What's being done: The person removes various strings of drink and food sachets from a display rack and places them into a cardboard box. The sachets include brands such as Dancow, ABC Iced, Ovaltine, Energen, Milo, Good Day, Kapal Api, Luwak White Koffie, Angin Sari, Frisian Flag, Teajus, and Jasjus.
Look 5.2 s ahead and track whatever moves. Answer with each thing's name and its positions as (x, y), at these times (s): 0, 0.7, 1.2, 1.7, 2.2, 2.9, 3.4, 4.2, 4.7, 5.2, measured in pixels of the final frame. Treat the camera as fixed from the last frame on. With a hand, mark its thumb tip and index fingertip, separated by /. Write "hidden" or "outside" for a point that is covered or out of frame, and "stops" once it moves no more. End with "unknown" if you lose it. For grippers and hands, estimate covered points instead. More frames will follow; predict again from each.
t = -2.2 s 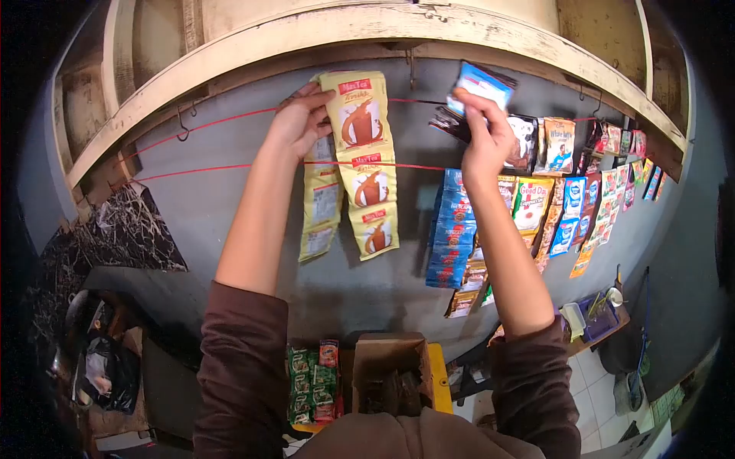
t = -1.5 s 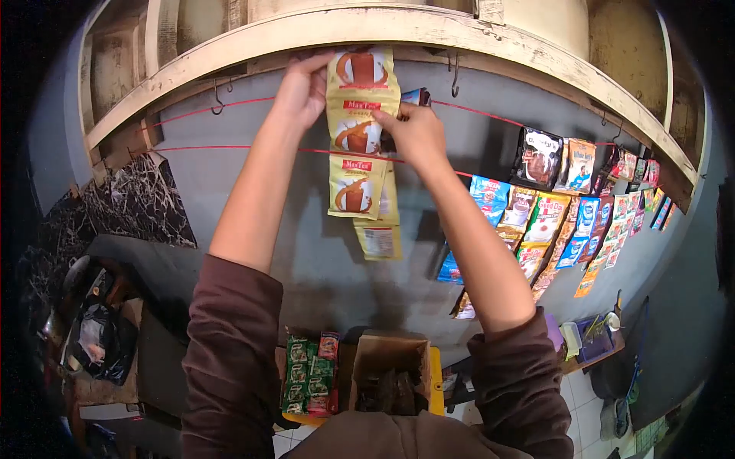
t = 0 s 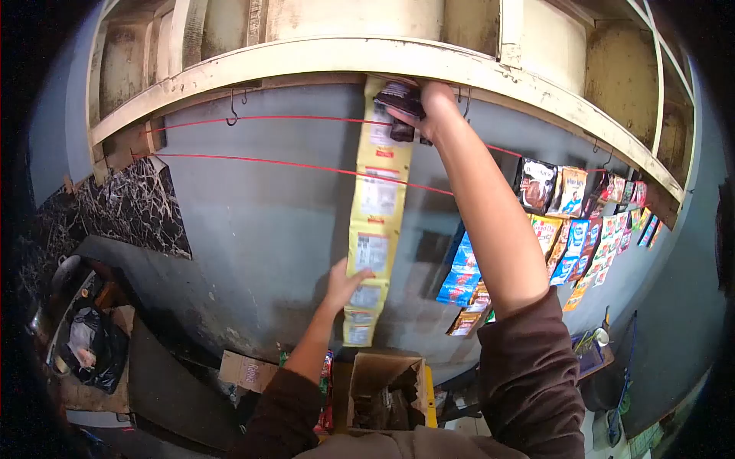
yellow MaxTea sachet strip: (376, 212) (353, 351) (378, 339) (395, 350) (373, 399) (365, 405) stops
folded blue and black sachet bunch: (401, 107) (457, 261) (407, 373) (414, 380) (396, 397) hidden hidden hidden hidden hidden
blue Nescafe sachet strip: (462, 270) (462, 270) (462, 270) (462, 270) (462, 270) (462, 270) (540, 256) (537, 213) (548, 224) (531, 225)
brown Coffeemix sachet strip: (474, 308) (474, 308) (474, 308) (474, 308) (474, 308) (474, 308) (527, 265) (545, 239) (617, 219) (657, 193)
left hand: (368, 272)/(364, 260) (345, 306)/(338, 297) (372, 294)/(368, 286) (388, 337)/(385, 326) (374, 383)/(370, 379) (415, 324)/(415, 307) (495, 243)/(481, 227) (491, 172)/(483, 161) (512, 164)/(497, 156) (508, 133)/(489, 114)
right hand: (420, 69)/(403, 73) (447, 276)/(483, 227) (404, 373)/(406, 365) (406, 377)/(410, 370) (399, 405)/(401, 395) (490, 325)/(490, 311) (516, 249)/(529, 236) (531, 175)/(527, 169) (605, 175)/(615, 174) unknown

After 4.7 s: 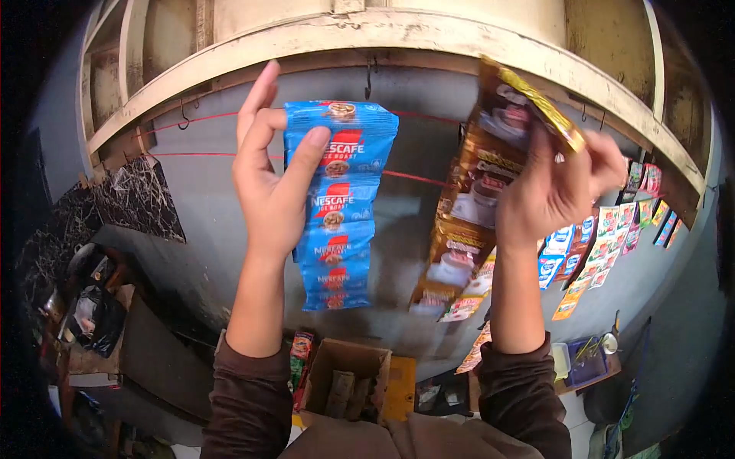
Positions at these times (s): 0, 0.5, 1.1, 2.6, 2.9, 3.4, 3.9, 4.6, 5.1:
blue Nescafe sachet strip: (338, 204) (261, 203) (300, 289) hidden hidden hidden hidden hidden hidden
brown Coffeemix sachet strip: (480, 189) (540, 110) (389, 286) hidden hidden hidden hidden hidden hidden
Good Day cappuccino sachet strip: (473, 293) (473, 293) (473, 293) (473, 293) (473, 293) (516, 267) (534, 280) (551, 224) (549, 197)
blue Frisian Flag sachet strip: (555, 252) (555, 252) (555, 252) (555, 252) (555, 252) (549, 249) (557, 251) (596, 219) (594, 237)
left hand: (322, 129)/(307, 124) (188, 118)/(185, 105) (266, 254)/(261, 246) (349, 384)/(345, 374) (396, 294)/(397, 278) (492, 240)/(478, 223) (503, 217)/(499, 211) (495, 109)/(491, 97) (490, 55)/(481, 40)

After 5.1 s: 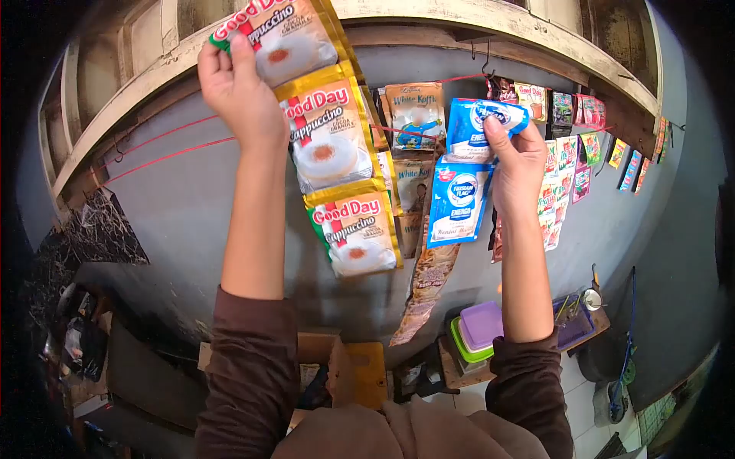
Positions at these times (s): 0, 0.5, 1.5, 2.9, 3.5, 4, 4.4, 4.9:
Good Day cappuccino sachet strip: (327, 132) (336, 180) (152, 97) (258, 341) (303, 392) hidden hidden hidden
blue Frisian Flag sachet strip: (469, 170) (445, 203) (459, 154) (271, 334) (312, 388) (299, 378) (252, 353) hidden
black Chocolatos sachet strip: (371, 115) (371, 115) (371, 115) (371, 115) (371, 115) (371, 115) (371, 115) (335, 140)
left hand: (237, 37)/(234, 28) (304, 93)/(307, 91) (58, 137)/(60, 99) (230, 316)/(231, 313) (287, 385)/(287, 380) (304, 382)/(304, 372) (272, 224)/(269, 196) (338, 126)/(316, 127)
right hand: (490, 120)/(490, 114) (436, 164)/(444, 159) (489, 136)/(504, 134) (296, 335)/(295, 331) (318, 397)/(320, 388) (316, 393)/(316, 383) (396, 165)/(419, 146) (402, 108)/(428, 110)

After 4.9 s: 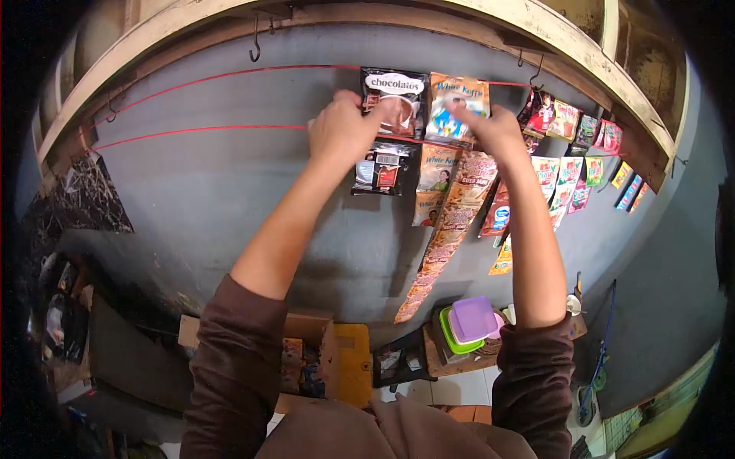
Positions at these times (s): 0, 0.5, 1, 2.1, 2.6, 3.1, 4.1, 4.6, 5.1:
black Chocolatos sachet strip: (389, 124) (364, 56) (238, 67) (279, 334) hidden hidden hidden hidden hidden
short White Koffie sachet strip: (458, 108) (468, 66) (428, 128) (295, 336) hidden hidden hidden hidden hidden
long White Koffie sachet strip: (435, 178) (435, 178) (435, 178) (435, 178) (435, 178) (435, 178) (419, 104) (404, 124) (396, 125)
long Anget Sari ginger sachet strip: (450, 229) (450, 229) (450, 229) (450, 229) (450, 229) (450, 229) (465, 221) (468, 200) (426, 190)
left hand: (382, 108)/(352, 104) (333, 21)/(338, 15) (165, 97)/(176, 67) (268, 333)/(271, 323) (281, 354)/(285, 352) (376, 173)/(377, 145) (437, 52)/(426, 49) (400, 21)/(398, 23) (378, 56)/(367, 49)
right hand: (456, 103)/(475, 109) (477, 63)/(477, 56) (451, 137)/(462, 118) (299, 338)/(301, 334) (303, 376)/(303, 372) (480, 195)/(494, 184) (503, 135)/(495, 124) (497, 103)/(489, 98) (466, 55)/(452, 61)

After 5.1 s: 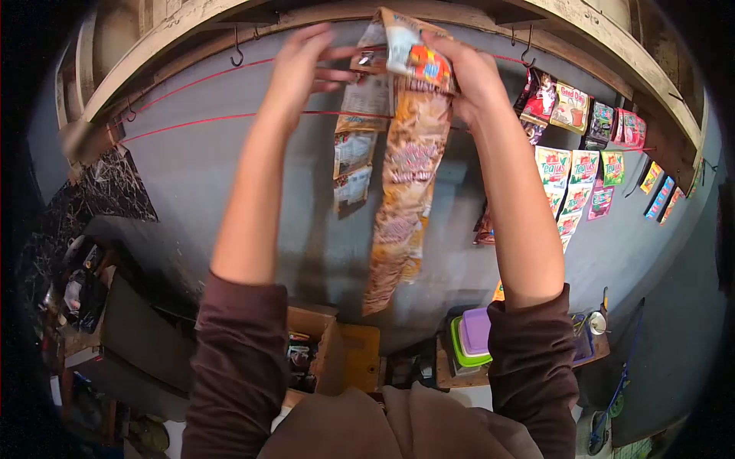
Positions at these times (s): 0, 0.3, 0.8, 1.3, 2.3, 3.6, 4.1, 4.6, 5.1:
long White Koffie sachet strip: (365, 115) (401, 227) (370, 236) (387, 269) (340, 228) (377, 358) (352, 376) (350, 356) (334, 336)
long Anget Sari ginger sachet strip: (408, 184) (373, 180) (432, 213) (430, 210) (396, 218) (404, 245) (392, 269) (382, 338) (374, 344)
left hand: (329, 47)/(326, 42) (339, 150)/(329, 140) (359, 214)/(341, 184) (408, 232)/(406, 233) (332, 180)/(337, 174) (374, 343)/(378, 335) (347, 344)/(354, 330) (374, 340)/(379, 332) (358, 361)/(359, 351)
right hand: (427, 31)/(421, 43) (412, 1)/(393, 11) (453, 80)/(445, 77) (434, 99)/(457, 79) (422, 102)/(432, 70) (399, 230)/(417, 191) (449, 135)/(441, 121) (386, 339)/(391, 319) (397, 325)/(389, 316)

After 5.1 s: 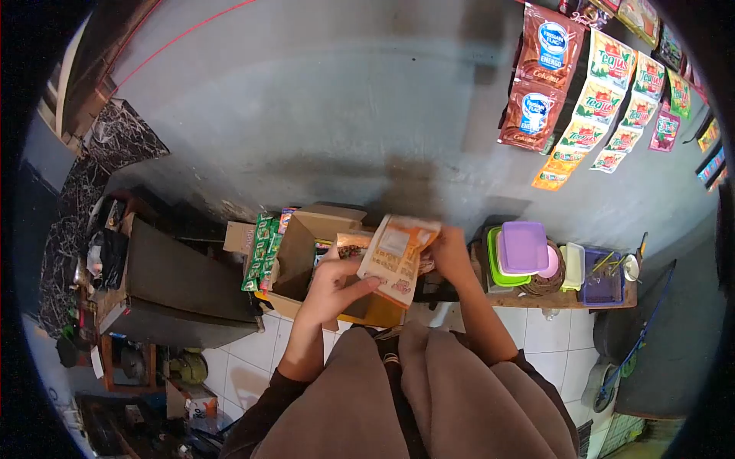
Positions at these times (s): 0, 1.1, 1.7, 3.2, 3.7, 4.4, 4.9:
long White Koffie sachet strip: (351, 248) (215, 193) (245, 214) hidden hidden hidden hidden
long Anget Sari ginger sachet strip: (399, 258) (247, 111) (239, 187) (325, 269) hidden hidden hidden
brown Frisian Flag sachet strip: (540, 80) (540, 80) (540, 80) (540, 80) (540, 80) (542, 83) (518, 13)
Teajus sachet strip with orange end: (591, 109) (591, 109) (591, 109) (591, 109) (591, 109) (601, 118) (605, 84)
left hand: (375, 281)/(377, 269) (209, 172)/(203, 154) (253, 211)/(250, 209) (324, 258)/(321, 247) (464, 181)/(451, 143) (547, 44)/(523, 36) outside
right hand: (427, 234)/(417, 222) (274, 14)/(264, 6) (266, 162)/(260, 160) (343, 284)/(342, 268) (558, 242)/(565, 228) (623, 54)/(612, 57) (628, 20)/(624, 6)

